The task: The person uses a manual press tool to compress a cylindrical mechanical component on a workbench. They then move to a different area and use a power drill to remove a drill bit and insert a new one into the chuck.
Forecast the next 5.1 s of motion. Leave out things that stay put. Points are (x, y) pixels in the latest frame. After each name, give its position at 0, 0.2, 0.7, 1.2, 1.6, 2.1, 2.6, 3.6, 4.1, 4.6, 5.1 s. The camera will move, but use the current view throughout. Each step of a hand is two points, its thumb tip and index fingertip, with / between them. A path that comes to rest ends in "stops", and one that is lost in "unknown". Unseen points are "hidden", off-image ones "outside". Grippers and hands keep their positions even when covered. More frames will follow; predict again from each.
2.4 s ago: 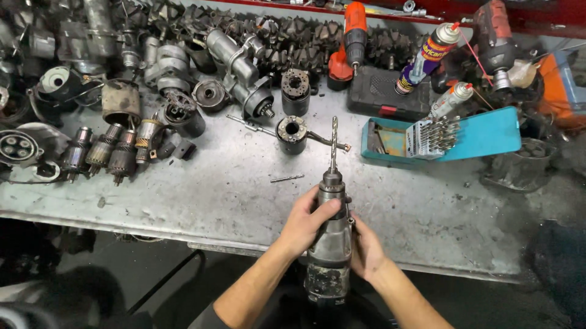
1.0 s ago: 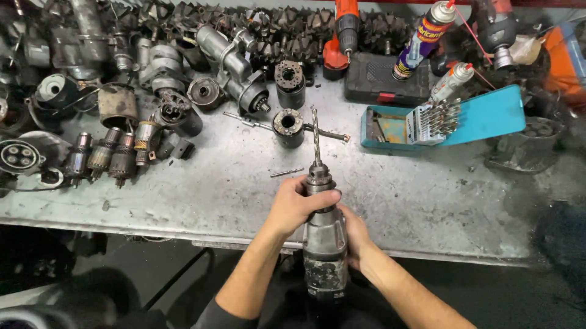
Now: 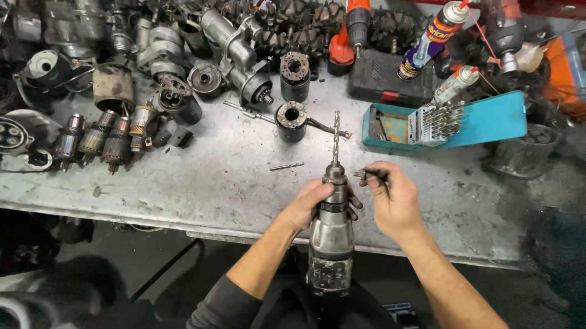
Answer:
large grey metal power drill with bit: (332, 227) (336, 228) (339, 231) (342, 234) (341, 232) (344, 235) (334, 229) (335, 229) (341, 224) (341, 232) (343, 231)
metal chuck key: (371, 175) (365, 177) (369, 178) (372, 177) (367, 168) (368, 167) hidden hidden (372, 247) (377, 166) (369, 163)
left hand: (328, 185)/(351, 188) (338, 187)/(357, 189) (353, 194)/(359, 187) (362, 195)/(361, 187) (360, 191)/(356, 187) (364, 193)/(356, 186) (341, 186)/(342, 187) (336, 186)/(346, 187) (348, 185)/(348, 187) (344, 190)/(348, 189) (347, 191)/(353, 185)
right hand: (369, 176)/(371, 169) (363, 179)/(363, 171) (371, 178)/(366, 169) (387, 179)/(367, 172) (373, 154)/(370, 152) (372, 145)/(363, 172) (353, 218)/(333, 225) (360, 251)/(336, 245) (363, 231)/(353, 240) (372, 166)/(374, 165) (362, 164)/(364, 161)

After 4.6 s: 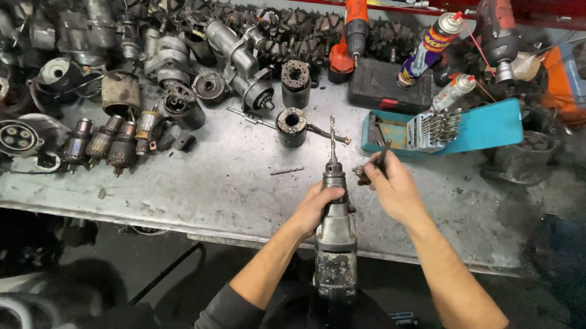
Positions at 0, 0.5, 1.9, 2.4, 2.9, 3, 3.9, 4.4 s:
large grey metal power drill with bit: (336, 230) (337, 229) (341, 236) (342, 236) (345, 236) (344, 236) (345, 239) (338, 234)
metal chuck key: (373, 166) (365, 163) (363, 168) (370, 177) (379, 177) (380, 176) (396, 185) (406, 190)
left hand: (340, 189)/(344, 188) (342, 190)/(349, 185) (354, 199)/(354, 199) (360, 205)/(358, 201) (363, 207)/(361, 206) (364, 207)/(360, 207) (365, 211)/(368, 210) (351, 206)/(353, 207)
right hand: (368, 166)/(370, 165) (358, 163)/(361, 161) (367, 152)/(360, 165) (366, 180)/(364, 170) (393, 178)/(383, 190) (396, 177)/(386, 189) (369, 152)/(374, 179) (445, 171)/(419, 195)

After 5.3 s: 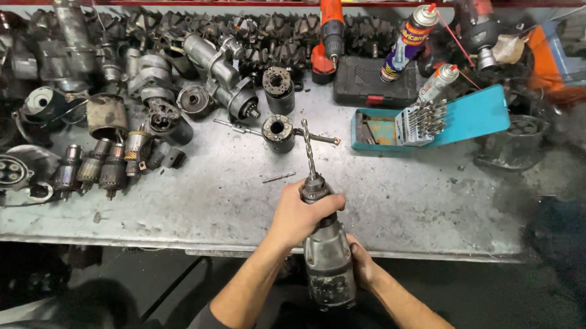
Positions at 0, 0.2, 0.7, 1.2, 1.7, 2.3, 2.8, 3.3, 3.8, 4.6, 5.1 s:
large grey metal power drill with bit: (325, 242) (323, 242) (327, 226) (324, 228) (326, 228) (327, 230) (330, 235) (328, 231) (331, 234) (320, 231) (326, 230)
metal chuck key: hidden hidden hidden hidden (348, 168) (344, 173) (346, 172) (337, 168) (338, 170) (350, 197) (345, 198)
left hand: (340, 198)/(329, 203) (333, 200)/(330, 198) (325, 187)/(330, 184) (321, 189)/(330, 190) (333, 190)/(337, 196) (335, 192)/(339, 197) (344, 200)/(343, 204) (341, 197)/(343, 199) (342, 198)/(342, 199) (318, 193)/(324, 198) (331, 207)/(326, 196)
right hand: (356, 246)/(318, 237) (355, 241)/(315, 231) (356, 223)/(317, 238) (359, 203)/(346, 217) (370, 160)/(361, 180) (361, 175)/(355, 183) (367, 162)/(358, 177) (346, 141)/(345, 171) (347, 135)/(346, 167) (354, 207)/(359, 197) (362, 212)/(344, 187)

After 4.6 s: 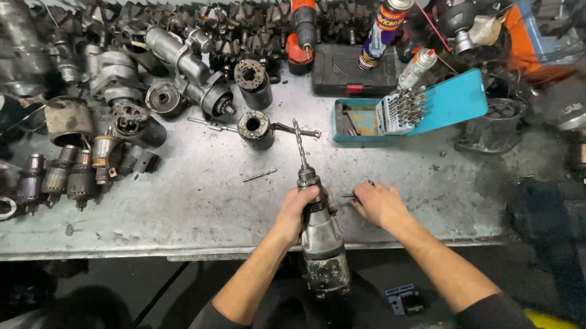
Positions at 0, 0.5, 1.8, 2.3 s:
large grey metal power drill with bit: (320, 229) (325, 228) (328, 232) (334, 217)
left hand: (319, 192)/(325, 197) (332, 206)/(328, 194) (323, 221)/(333, 178) (326, 241)/(323, 208)
right hand: (355, 205)/(361, 195) (363, 211)/(347, 184) (356, 246)/(316, 217) (360, 237)/(334, 211)

